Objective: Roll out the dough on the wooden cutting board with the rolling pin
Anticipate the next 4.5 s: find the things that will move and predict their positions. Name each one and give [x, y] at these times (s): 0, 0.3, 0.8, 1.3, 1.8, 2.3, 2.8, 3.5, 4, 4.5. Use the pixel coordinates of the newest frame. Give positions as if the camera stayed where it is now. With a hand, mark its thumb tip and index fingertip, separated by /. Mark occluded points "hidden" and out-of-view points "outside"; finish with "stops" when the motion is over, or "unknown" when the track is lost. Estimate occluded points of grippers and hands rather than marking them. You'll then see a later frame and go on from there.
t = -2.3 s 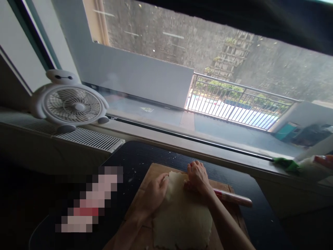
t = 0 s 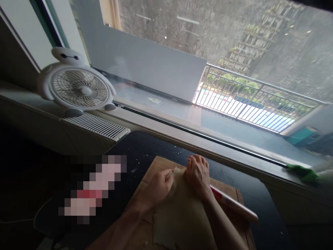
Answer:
pale dough sheet: [181, 210] [184, 213] [176, 225] [179, 219] [179, 217] [176, 219] [175, 218] [192, 222] [182, 224] [180, 221]
wooden rolling pin: [220, 196] [231, 201] [228, 215] [224, 205] [223, 200] [220, 208] [218, 204] [250, 226] [227, 210] [225, 209]
left hand: [174, 176]/[178, 177] [179, 193]/[179, 194] [172, 184]/[171, 188] [172, 181]/[174, 183] [169, 179]/[173, 172] [167, 179]/[173, 170] [168, 179]/[173, 170] [183, 191]/[184, 196] [172, 182]/[171, 185] [169, 182]/[174, 172]
right hand: [190, 161]/[189, 162] [198, 175]/[199, 182] [192, 181]/[191, 187] [192, 172]/[190, 164] [192, 169]/[190, 162] [188, 173]/[185, 165] [185, 171]/[183, 164] [215, 180]/[215, 190] [194, 170]/[193, 172] [191, 171]/[188, 167]

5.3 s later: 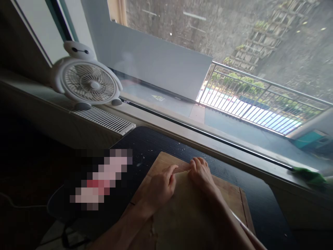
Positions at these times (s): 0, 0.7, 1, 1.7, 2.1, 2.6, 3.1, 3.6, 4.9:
pale dough sheet: [184, 212] [187, 214] [188, 218] [187, 211] [186, 207] [185, 207] [187, 209] [195, 213] [184, 209]
wooden rolling pin: [228, 210] [232, 210] [237, 220] [228, 206] [226, 207] [222, 205] [224, 204] [243, 216] [226, 208]
left hand: [174, 175]/[179, 165] [176, 172]/[178, 169] [189, 182]/[187, 185] [179, 172]/[179, 176] [177, 172]/[182, 164] [175, 171]/[181, 163] [175, 169]/[179, 162] [186, 177]/[187, 173] [178, 169]/[182, 163]
right hand: [192, 163]/[191, 159] [198, 159]/[199, 159] [202, 177]/[202, 184] [192, 170]/[192, 169] [192, 163]/[191, 161] [189, 163]/[187, 163] [193, 156]/[194, 157] [210, 177]/[212, 185] [191, 170]/[189, 165]

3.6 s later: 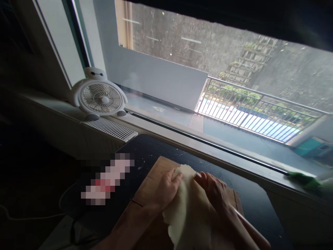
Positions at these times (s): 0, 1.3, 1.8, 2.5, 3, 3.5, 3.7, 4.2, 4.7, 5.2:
pale dough sheet: [188, 208] [179, 204] [183, 206] [181, 205] [185, 205] [186, 210] [187, 208] [187, 210] [181, 211] [180, 209]
wooden rolling pin: [232, 210] [217, 203] [217, 197] [216, 202] [218, 195] [218, 191] [222, 199] [230, 204] [216, 200] [213, 193]
left hand: [180, 176]/[182, 173] [174, 170]/[178, 164] [174, 169]/[178, 164] [174, 169]/[178, 164] [175, 169]/[178, 164] [175, 168]/[177, 167] [179, 174]/[173, 180] [171, 183]/[172, 185] [173, 170]/[173, 175] [173, 170]/[174, 172]
right hand: [202, 176]/[205, 185] [186, 171]/[185, 167] [187, 166]/[188, 162] [186, 162]/[186, 161] [187, 163]/[188, 160] [194, 157]/[193, 157] [196, 166]/[196, 173] [210, 175]/[209, 186] [186, 168]/[187, 172] [189, 165]/[188, 162]

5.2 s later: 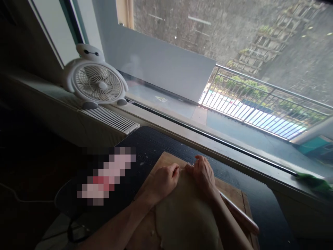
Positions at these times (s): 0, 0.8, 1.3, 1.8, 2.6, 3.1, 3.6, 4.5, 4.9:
pale dough sheet: [186, 214] [185, 209] [186, 209] [184, 208] [187, 212] [186, 213] [189, 215] [180, 207] [178, 205]
wooden rolling pin: [223, 199] [223, 197] [221, 196] [221, 201] [218, 192] [220, 200] [227, 198] [221, 213] [218, 211]
left hand: [179, 170]/[180, 172] [176, 168]/[181, 163] [176, 168]/[181, 163] [176, 168]/[181, 163] [177, 167]/[182, 162] [177, 168]/[181, 162] [185, 182]/[178, 186] [175, 168]/[176, 170] [173, 168]/[175, 160]
right hand: [196, 165]/[194, 161] [195, 174]/[196, 181] [194, 168]/[192, 165] [192, 169]/[192, 163] [193, 164]/[193, 160] [193, 166]/[191, 161] [207, 172]/[206, 180] [190, 173]/[191, 176] [187, 170]/[185, 168]

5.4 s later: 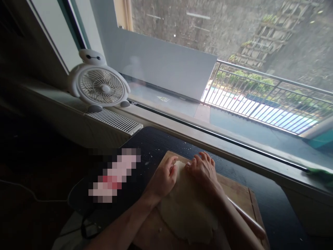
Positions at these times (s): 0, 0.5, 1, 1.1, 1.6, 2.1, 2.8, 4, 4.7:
wooden rolling pin: [225, 199] [224, 202] [220, 205] [222, 199] [221, 198] [223, 194] [207, 178] [208, 175] [209, 178]
left hand: [176, 167]/[179, 158] [176, 167]/[178, 158] [176, 167]/[178, 158] [176, 167]/[178, 158] [173, 166]/[175, 158] [171, 164]/[174, 157] [172, 161]/[175, 156] stops
right hand: [191, 164]/[192, 162] [190, 163]/[191, 163] [187, 163]/[186, 161] [187, 162]/[188, 160] [189, 158]/[188, 160] [190, 163]/[192, 169] [193, 172]/[194, 179] [194, 169]/[190, 163] [197, 176]/[195, 165]

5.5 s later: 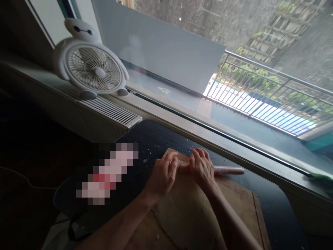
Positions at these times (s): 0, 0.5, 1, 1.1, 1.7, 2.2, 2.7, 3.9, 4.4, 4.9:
pale dough sheet: [187, 207] [186, 207] [188, 207] [188, 206] [187, 208] [191, 208] [189, 211] [195, 214] [195, 210] [195, 210]
wooden rolling pin: [211, 170] [215, 176] [224, 201] [223, 205] [223, 203] [235, 207] [238, 213] [234, 213] [232, 205] [231, 205]
left hand: [177, 160]/[180, 154] [176, 160]/[180, 155] [176, 160]/[179, 155] [177, 160]/[179, 156] [176, 160]/[179, 155] [192, 175]/[187, 175] [178, 180]/[178, 178] [183, 173]/[186, 162] stops
right hand: [194, 156]/[192, 149] [192, 166]/[191, 170] [190, 159]/[190, 163] [189, 162]/[186, 165] [191, 157]/[190, 159] [212, 185]/[216, 185] [218, 193]/[215, 186] [199, 163]/[198, 165] [197, 161]/[198, 160] [197, 160]/[198, 161]

